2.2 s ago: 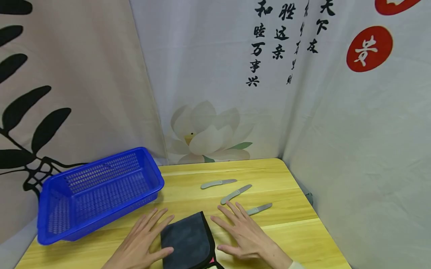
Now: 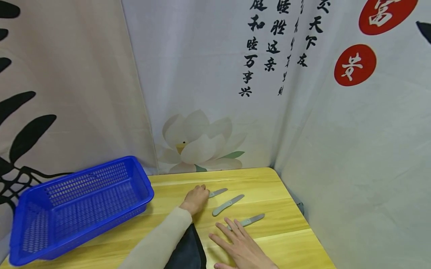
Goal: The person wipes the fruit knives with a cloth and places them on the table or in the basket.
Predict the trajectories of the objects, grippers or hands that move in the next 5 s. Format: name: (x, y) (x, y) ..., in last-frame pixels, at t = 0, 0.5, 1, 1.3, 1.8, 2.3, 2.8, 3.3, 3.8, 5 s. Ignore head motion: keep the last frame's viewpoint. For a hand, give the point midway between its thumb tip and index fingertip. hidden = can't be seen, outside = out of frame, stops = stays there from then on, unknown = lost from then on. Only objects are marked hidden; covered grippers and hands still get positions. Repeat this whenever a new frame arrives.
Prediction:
dark gray cloth: (188, 253) (188, 253) (188, 253) (188, 253) (188, 253) (158, 256) (158, 255) (167, 257) (190, 239) (183, 218)
fruit knife with pale green handle: (211, 194) (207, 193) (196, 194) (184, 201) (157, 214) (141, 221) (142, 223) (149, 222) (157, 219) (181, 217)
left hand: (201, 198) (197, 198) (188, 199) (177, 205) (152, 221) (136, 233) (139, 233) (146, 230) (155, 226) (176, 223)
right hand: (208, 248) (204, 249) (194, 248) (185, 249) (167, 254) (162, 258) (161, 258) (170, 254) (189, 234) (184, 222)

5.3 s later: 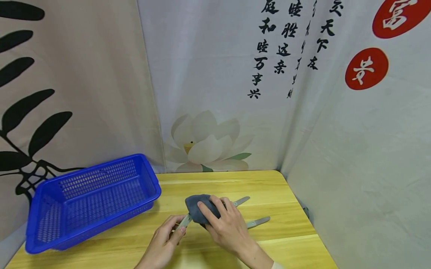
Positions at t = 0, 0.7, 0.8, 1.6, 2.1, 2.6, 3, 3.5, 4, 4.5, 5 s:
dark gray cloth: (201, 208) (217, 200) (211, 205) (194, 216) (204, 206) (218, 198) (209, 207) (196, 216) (205, 207) (214, 201) (208, 207)
right hand: (197, 214) (213, 201) (207, 206) (191, 220) (199, 210) (213, 201) (204, 210) (193, 221) (199, 212) (209, 204) (205, 211)

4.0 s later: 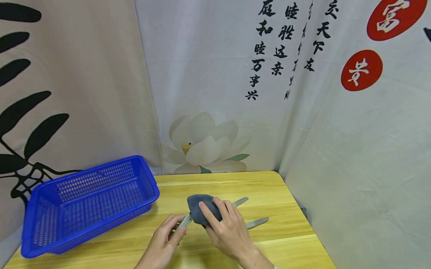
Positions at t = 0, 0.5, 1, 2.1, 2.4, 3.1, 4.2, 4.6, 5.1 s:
dark gray cloth: (203, 208) (213, 202) (207, 208) (202, 211) (209, 205) (222, 200) (197, 218) (201, 214) (214, 206)
right hand: (198, 213) (207, 205) (203, 212) (197, 216) (203, 210) (217, 201) (193, 223) (196, 218) (208, 210)

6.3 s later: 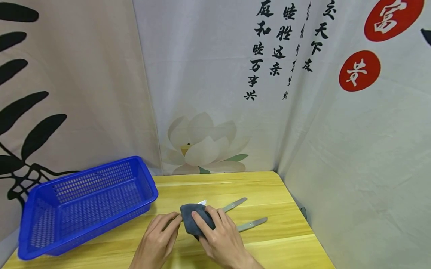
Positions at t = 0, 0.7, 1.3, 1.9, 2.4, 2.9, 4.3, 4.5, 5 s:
dark gray cloth: (195, 219) (209, 210) (213, 207) (195, 221) (202, 214) (213, 206) (201, 217) (204, 215) (211, 211)
right hand: (192, 222) (203, 214) (208, 210) (191, 227) (198, 220) (208, 210) (198, 222) (201, 220) (206, 215)

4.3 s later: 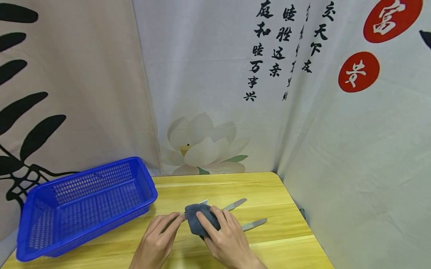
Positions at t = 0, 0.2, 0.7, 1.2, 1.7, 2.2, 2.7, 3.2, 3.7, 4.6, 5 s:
dark gray cloth: (200, 218) (204, 216) (210, 212) (211, 209) (196, 222) (201, 217) (212, 210) (222, 207) (231, 209) (241, 212) (247, 214)
fruit knife with pale green handle: (185, 216) (185, 216) (185, 215) (184, 216) (187, 215) (184, 217) (185, 217) (174, 212) (139, 199) (124, 185) (130, 196)
left hand: (178, 221) (177, 221) (177, 221) (176, 222) (177, 223) (177, 222) (177, 222) (165, 218) (131, 206) (121, 187) (122, 182)
right hand: (197, 223) (200, 221) (206, 216) (206, 214) (191, 228) (197, 222) (207, 214) (217, 210) (226, 212) (236, 215) (241, 215)

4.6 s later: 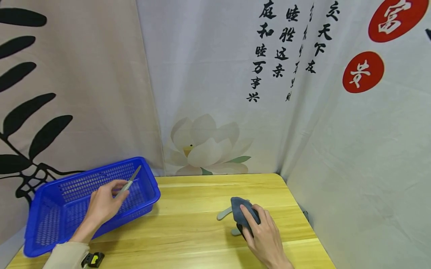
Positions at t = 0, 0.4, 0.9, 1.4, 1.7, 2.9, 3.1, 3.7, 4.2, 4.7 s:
dark gray cloth: (244, 213) (249, 215) (254, 215) (262, 216) (267, 214) (272, 214) (272, 214) (263, 214) (240, 210) (215, 213)
fruit knife with pale green handle: (128, 185) (133, 195) (130, 196) (126, 197) stops
fruit knife with pale green handle: (230, 210) (230, 210) (230, 210) (230, 210) (230, 210) (230, 205) (230, 207) (223, 205) (210, 200) (200, 201)
left hand: (125, 186) (126, 182) (149, 179) (196, 191) (214, 204) (228, 211) (227, 211) (214, 210) (202, 207) (196, 210)
right hand: (238, 215) (244, 216) (248, 217) (257, 217) (261, 216) (267, 215) (267, 215) (257, 215) (235, 212) (211, 216)

